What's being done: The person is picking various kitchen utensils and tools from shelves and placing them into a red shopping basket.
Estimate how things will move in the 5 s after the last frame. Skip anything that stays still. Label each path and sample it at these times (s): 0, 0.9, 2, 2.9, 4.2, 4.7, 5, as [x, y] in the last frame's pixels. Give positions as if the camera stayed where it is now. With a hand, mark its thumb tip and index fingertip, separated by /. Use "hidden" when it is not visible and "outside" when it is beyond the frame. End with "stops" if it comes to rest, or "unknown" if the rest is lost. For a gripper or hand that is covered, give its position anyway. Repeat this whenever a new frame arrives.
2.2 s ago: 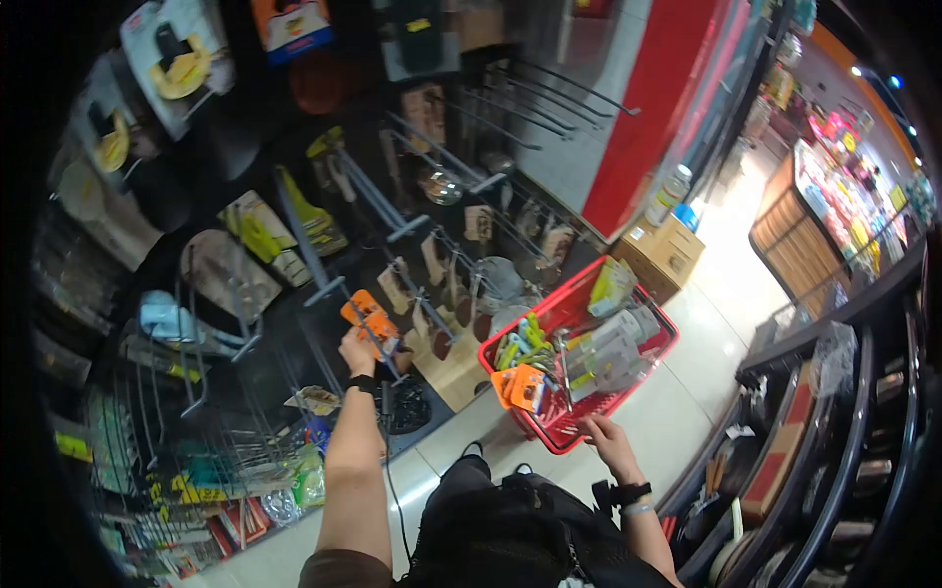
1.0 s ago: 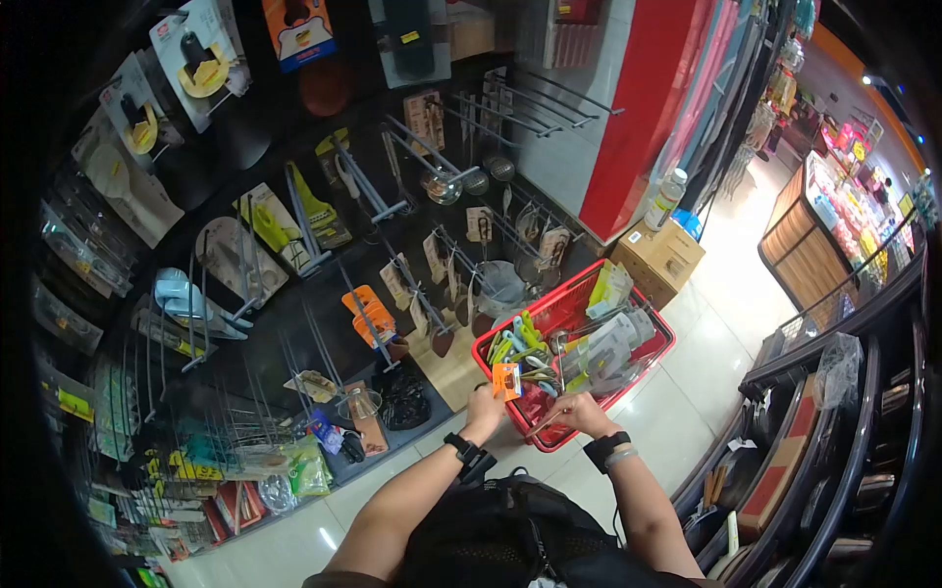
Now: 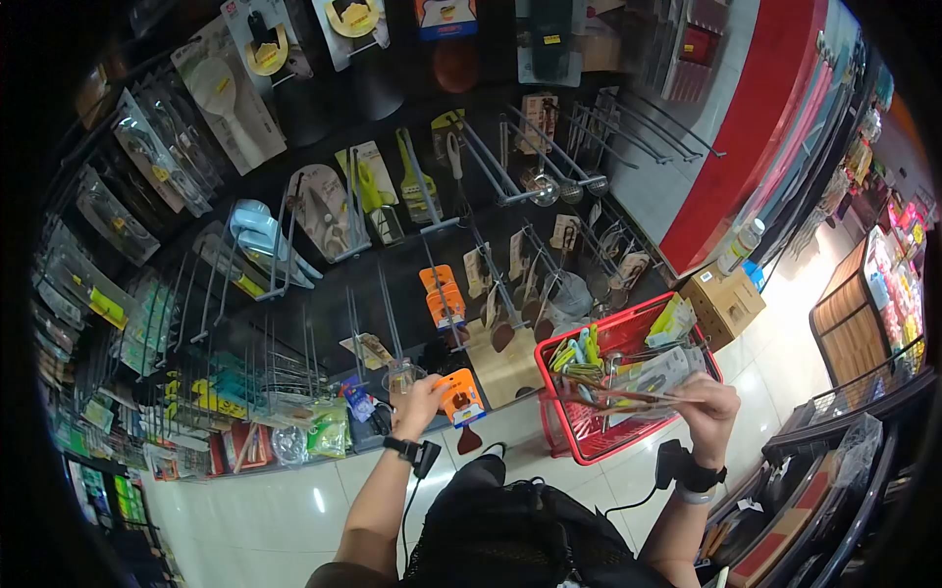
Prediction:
wooden spatula on orange card: [462, 398] [455, 324] [450, 310] stops
wooden spatula on orange card: [630, 392] [573, 429] [519, 425] [461, 349] [454, 323] stops
wooden spatula on orange card: [630, 400] [573, 434] [523, 422] [536, 423] [469, 377] [455, 343] [468, 333]
left hand: [450, 382]/[448, 382] [439, 318]/[442, 314] [495, 410]/[503, 409] [443, 343]/[448, 344] [453, 358]/[457, 357] [449, 341]/[453, 341] [446, 328]/[451, 331]
right hand: [665, 410]/[670, 399] [591, 436]/[591, 425] [548, 421]/[548, 407] [562, 422]/[563, 414] [548, 412]/[545, 405] [549, 405]/[545, 400] [550, 403]/[551, 397]

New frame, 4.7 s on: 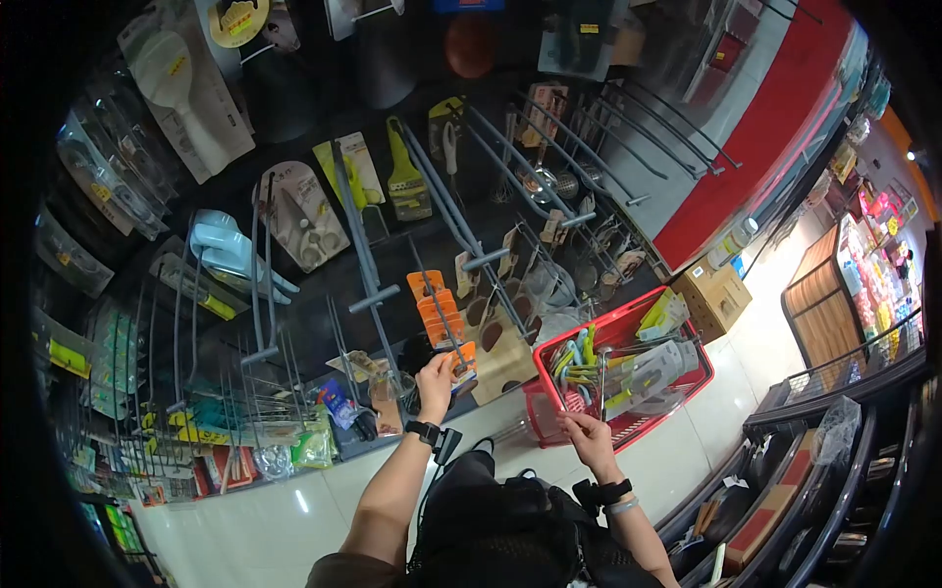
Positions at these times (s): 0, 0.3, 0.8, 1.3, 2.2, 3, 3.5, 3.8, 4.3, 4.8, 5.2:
white peeler on green card: hidden hidden hidden hidden [698, 387] [622, 388] [580, 308] [559, 274] [519, 230] [470, 160] [466, 143]
white peeler on green card: hidden hidden hidden hidden [672, 388] [615, 385] [666, 362] [672, 363] [662, 366] [653, 371] [609, 329]
blue peeler on green card: hidden hidden hidden hidden [657, 395] [618, 385] [665, 360] [673, 363] [663, 368] [655, 375] [616, 334]
left hand: [453, 361]/[456, 358] [448, 344]/[452, 347] [458, 393]/[448, 380] [481, 427]/[477, 417] [641, 422]/[632, 357] [607, 434]/[590, 399] [563, 366]/[550, 356] [553, 338]/[535, 322] [520, 283]/[509, 276] [477, 209]/[467, 204] [592, 339]/[584, 319]
right hand: [569, 422]/[563, 417] [567, 418]/[565, 411] [594, 393]/[610, 374] [594, 384]/[595, 379] [703, 373]/[702, 374] [600, 423]/[598, 399] [646, 395]/[641, 383] [647, 395]/[646, 386] [639, 396]/[640, 391] [625, 404]/[630, 390] [591, 384]/[596, 367]

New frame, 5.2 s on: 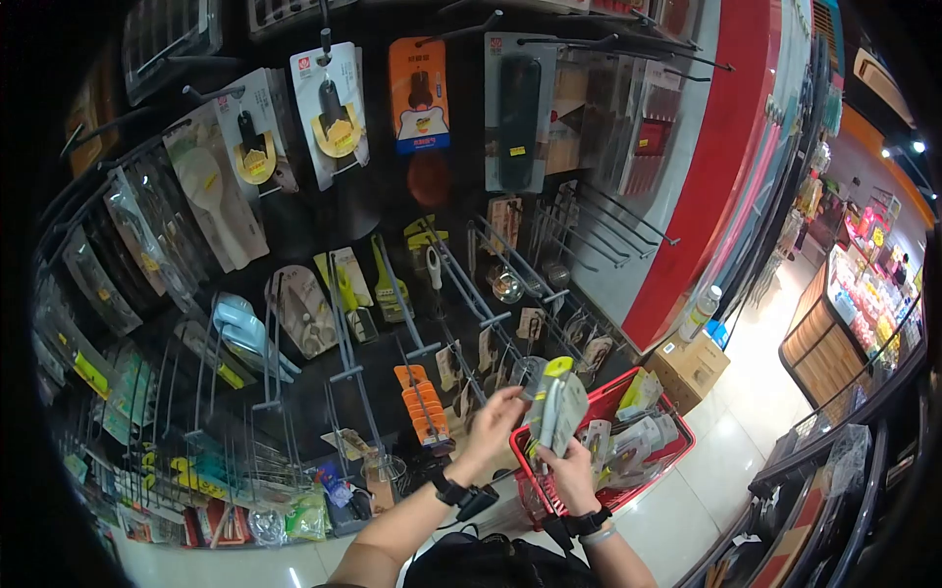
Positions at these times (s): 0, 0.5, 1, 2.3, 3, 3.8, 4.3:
white peeler on green card: [551, 401] [496, 357] [458, 302] [444, 267] stops
blue peeler on green card: [564, 407] [578, 411] [572, 418] [495, 350] [456, 292] [449, 287] [449, 287]
left hand: [527, 408]/[524, 393] [493, 369]/[494, 362] [455, 309]/[455, 308] [500, 366]/[487, 356] [452, 302]/[437, 295] [449, 489]/[450, 478] [455, 510]/[453, 501]
right hand: [534, 449]/[540, 434] [553, 441]/[549, 437] [556, 452]/[557, 437] [531, 457]/[550, 423] [594, 468]/[608, 453] [590, 453]/[592, 456] [595, 455]/[591, 457]

